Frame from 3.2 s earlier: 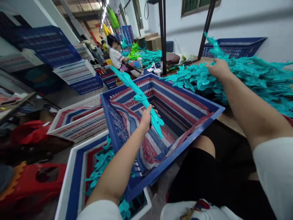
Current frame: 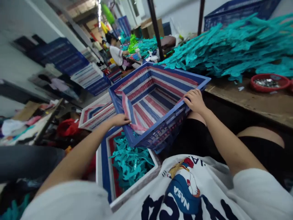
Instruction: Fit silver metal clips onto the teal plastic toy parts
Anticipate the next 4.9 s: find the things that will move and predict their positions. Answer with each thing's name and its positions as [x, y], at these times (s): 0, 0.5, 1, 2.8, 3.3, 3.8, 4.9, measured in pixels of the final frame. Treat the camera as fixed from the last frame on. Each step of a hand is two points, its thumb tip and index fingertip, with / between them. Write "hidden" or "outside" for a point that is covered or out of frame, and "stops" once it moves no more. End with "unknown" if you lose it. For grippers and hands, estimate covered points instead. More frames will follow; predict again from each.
blue crate with striped lining: [153, 104] [156, 101] [149, 101] hidden [145, 100] stops
left hand: [135, 121]/[129, 124] [141, 132]/[137, 134] [140, 138]/[138, 139] unknown
right hand: [182, 98]/[182, 99] [174, 95]/[175, 102] [169, 111]/[173, 109] unknown

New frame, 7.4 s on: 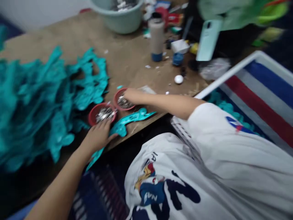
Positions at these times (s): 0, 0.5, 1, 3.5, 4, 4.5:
teal plastic toy part: [121, 125] [121, 127] [121, 127] [117, 132] stops
right hand: [127, 97]/[127, 101] [130, 97]/[130, 97] [131, 97]/[131, 97] [130, 119]/[130, 118] [129, 120]/[129, 119] [131, 117]/[131, 118]

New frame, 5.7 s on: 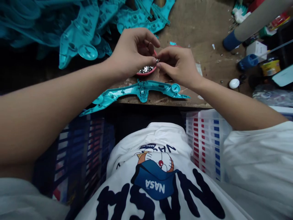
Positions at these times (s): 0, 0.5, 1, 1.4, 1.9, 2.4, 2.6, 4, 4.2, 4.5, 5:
teal plastic toy part: [142, 89] [147, 91] [144, 93] [143, 94] [143, 94] [145, 95] [145, 93] [146, 92] stops
red basket of metal clips: [173, 55] [173, 55] [173, 55] [173, 55] [173, 55] [178, 52] stops
small screwdriver: hidden hidden hidden hidden hidden hidden hidden [165, 74] [165, 73] [166, 73] [172, 62]
silver metal clip: [157, 61] hidden hidden hidden hidden hidden [155, 86] hidden hidden hidden hidden
left hand: [159, 65]/[159, 51] [153, 91]/[153, 87] [149, 90]/[154, 91] [150, 89]/[154, 90] [149, 91]/[152, 91] [150, 90]/[150, 89] [150, 89]/[151, 85] [151, 89]/[155, 89] unknown
right hand: [152, 67]/[153, 58] [158, 65]/[153, 60] [160, 88]/[159, 89] [156, 87]/[157, 89] [161, 84]/[161, 84] [179, 77]/[175, 80] [171, 86]/[169, 85] [165, 74]/[170, 73] [164, 73]/[167, 73] [164, 75]/[162, 75] [173, 69]/[171, 67]

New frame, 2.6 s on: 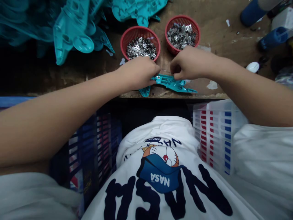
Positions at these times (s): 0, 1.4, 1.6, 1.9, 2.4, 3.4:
small screwdriver: hidden [169, 62] [169, 61] [169, 61] [177, 47] [181, 64]
left hand: [152, 81]/[154, 77] [153, 81]/[158, 80] unknown
right hand: [176, 76]/[173, 76] [168, 62]/[174, 60] [167, 61]/[171, 60] [167, 64]/[165, 64] [178, 55]/[175, 54] [163, 93]/[161, 82]

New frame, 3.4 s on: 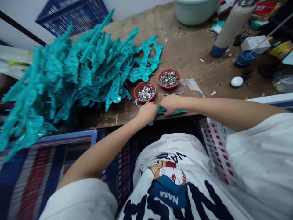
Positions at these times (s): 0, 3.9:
teal plastic toy part: [158, 112] [204, 65]

